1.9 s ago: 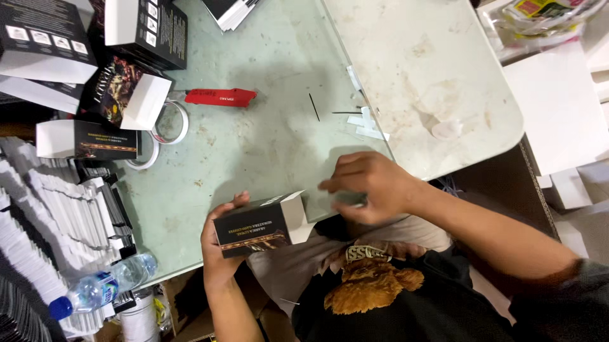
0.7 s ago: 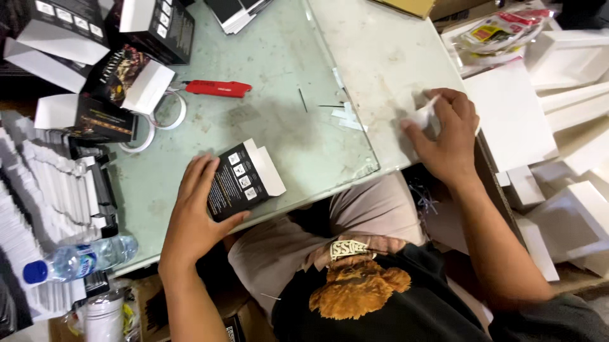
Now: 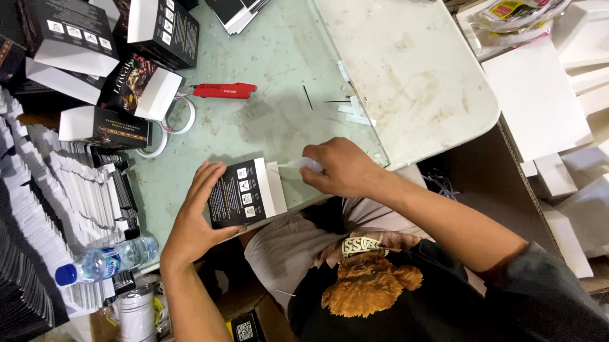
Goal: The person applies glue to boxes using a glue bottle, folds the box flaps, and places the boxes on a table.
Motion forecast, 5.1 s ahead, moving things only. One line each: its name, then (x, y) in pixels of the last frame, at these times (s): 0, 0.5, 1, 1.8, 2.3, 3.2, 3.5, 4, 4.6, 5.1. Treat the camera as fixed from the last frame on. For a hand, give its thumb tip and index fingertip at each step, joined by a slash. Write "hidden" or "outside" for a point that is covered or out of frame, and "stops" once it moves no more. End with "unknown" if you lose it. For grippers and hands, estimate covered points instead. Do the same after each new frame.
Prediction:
small translucent glue bottle: (308, 166) (299, 164) (299, 164) (300, 172) (306, 207) (409, 104) stops
right hand: (302, 171)/(308, 166) (294, 169)/(310, 167) (293, 169)/(311, 169) (295, 177)/(313, 174) (303, 213)/(320, 206) (411, 141)/(427, 127) (300, 223)/(293, 190) (288, 225)/(286, 194) (274, 188)/(288, 192) (276, 185)/(287, 192)

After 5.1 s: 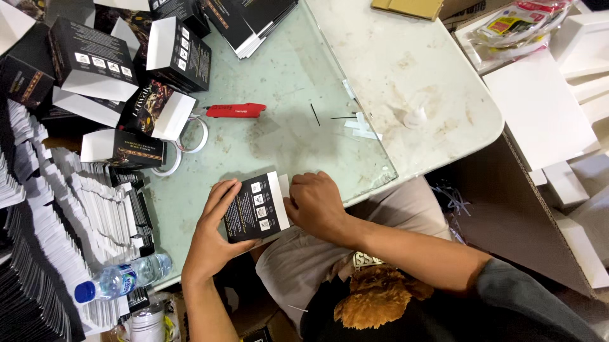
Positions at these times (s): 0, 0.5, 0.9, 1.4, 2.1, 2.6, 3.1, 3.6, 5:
right hand: (286, 199)/(298, 206) (289, 206)/(299, 206) (288, 207)/(298, 207) (293, 211)/(292, 187) (290, 201)/(288, 177) (290, 189)/(282, 171) (306, 192)/(308, 191) (307, 229)/(284, 201) (300, 229)/(279, 193)

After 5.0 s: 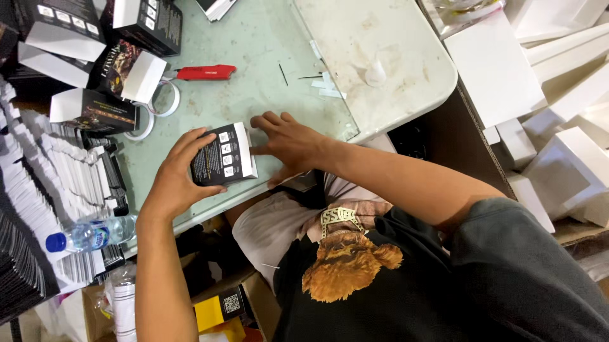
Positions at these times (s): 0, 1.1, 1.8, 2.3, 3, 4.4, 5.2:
black Luwak coffee box: (223, 155) (217, 192) (200, 139) (197, 136) (197, 138) (208, 146) (210, 131)
left hand: (221, 192)/(216, 136) (223, 226)/(182, 161) (198, 168)/(191, 127) (230, 162)/(177, 142) (229, 160)/(182, 143) (235, 180)/(165, 151) (235, 169)/(189, 123)
right hand: (271, 187)/(250, 153) (269, 132)/(266, 117) (243, 173)/(229, 136) (232, 177)/(226, 152) (232, 191)/(229, 163) (245, 146)/(247, 145) (384, 80)/(406, 47)

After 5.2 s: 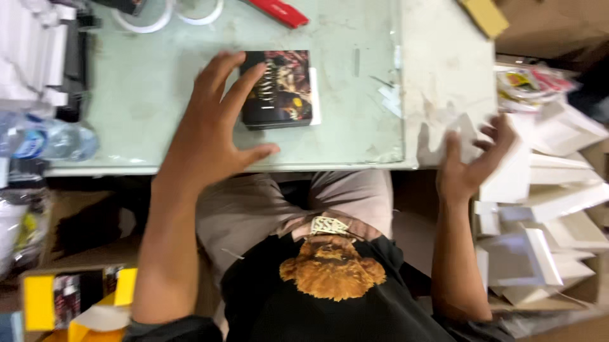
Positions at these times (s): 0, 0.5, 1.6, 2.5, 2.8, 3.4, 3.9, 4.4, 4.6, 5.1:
black Luwak coffee box: (278, 89) (276, 95) (281, 92) (282, 93) (281, 92) (280, 92) (281, 94) (281, 97) (298, 110) (303, 131)
small translucent glue bottle: (459, 128) (427, 116) (353, 85) (351, 88) (352, 102) (348, 134) (400, 104) (437, 109) stops
left hand: (278, 146)/(262, 68) (267, 139)/(274, 58) (276, 137)/(279, 55) (276, 137)/(279, 55) (274, 136)/(279, 55) (271, 135)/(279, 56) (275, 138)/(280, 57) (281, 139)/(272, 59) (292, 151)/(293, 67) (306, 169)/(309, 92)
right hand: (455, 132)/(497, 117) (420, 122)/(416, 120) (343, 91)/(363, 101) (342, 92)/(364, 102) (343, 106)/(361, 117) (339, 138)/(353, 145) (398, 113)/(395, 107) (456, 134)/(483, 98) (401, 149)/(399, 144) (334, 126)/(336, 141)

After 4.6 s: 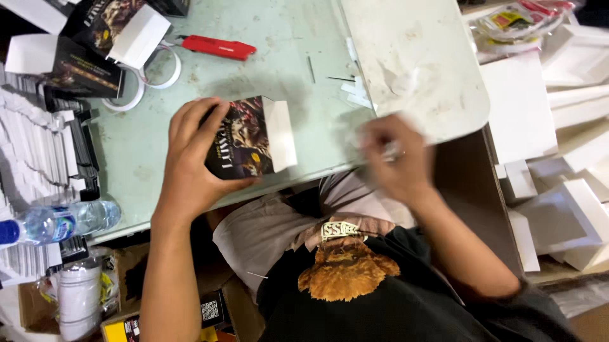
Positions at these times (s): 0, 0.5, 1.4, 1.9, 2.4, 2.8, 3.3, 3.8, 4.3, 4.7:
black Luwak coffee box: (249, 138) (267, 153) (236, 140) (235, 139) (225, 132) (225, 128) (219, 124) (219, 125) (212, 124) (214, 122)
left hand: (260, 175)/(228, 103) (278, 187)/(248, 121) (247, 175)/(218, 109) (249, 176)/(221, 109) (227, 170)/(214, 119) (228, 169)/(210, 132) (241, 187)/(230, 174) (275, 190)/(237, 170) (243, 186)/(231, 168) (269, 179)/(232, 170)
right hand: (369, 140)/(364, 137) (300, 137)/(307, 151) (285, 156)/(275, 138) (280, 180)/(263, 143) (266, 202)/(255, 144) (281, 220)/(241, 164) (274, 208)/(234, 165) (287, 200)/(234, 164) (260, 175)/(239, 163) (277, 196)/(249, 139)

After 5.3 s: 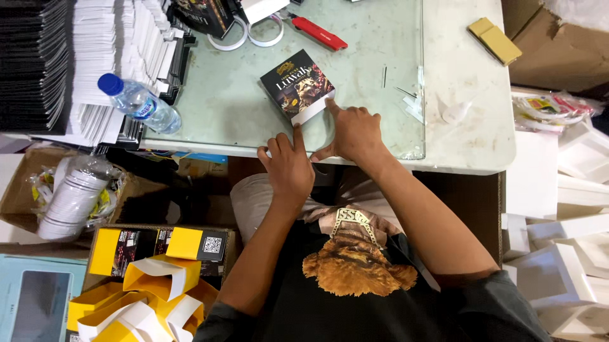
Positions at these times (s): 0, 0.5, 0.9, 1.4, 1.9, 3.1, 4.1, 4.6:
black Luwak coffee box: (298, 87) (303, 86) (305, 88) (304, 88) (305, 86) (305, 86) (305, 86) (274, 80)
left hand: (303, 156)/(296, 127) (310, 155)/(295, 124) (297, 153)/(296, 124) (292, 152)/(291, 132) (276, 100)/(257, 80) (294, 116)/(287, 102) (252, 108)/(208, 114) (237, 110)/(208, 104)
right hand: (314, 162)/(328, 102) (313, 162)/(331, 108) (316, 155)/(332, 109) (323, 156)/(334, 110) (348, 125)/(357, 100) outside (256, 21)/(273, 1) (272, 49)/(279, 48)

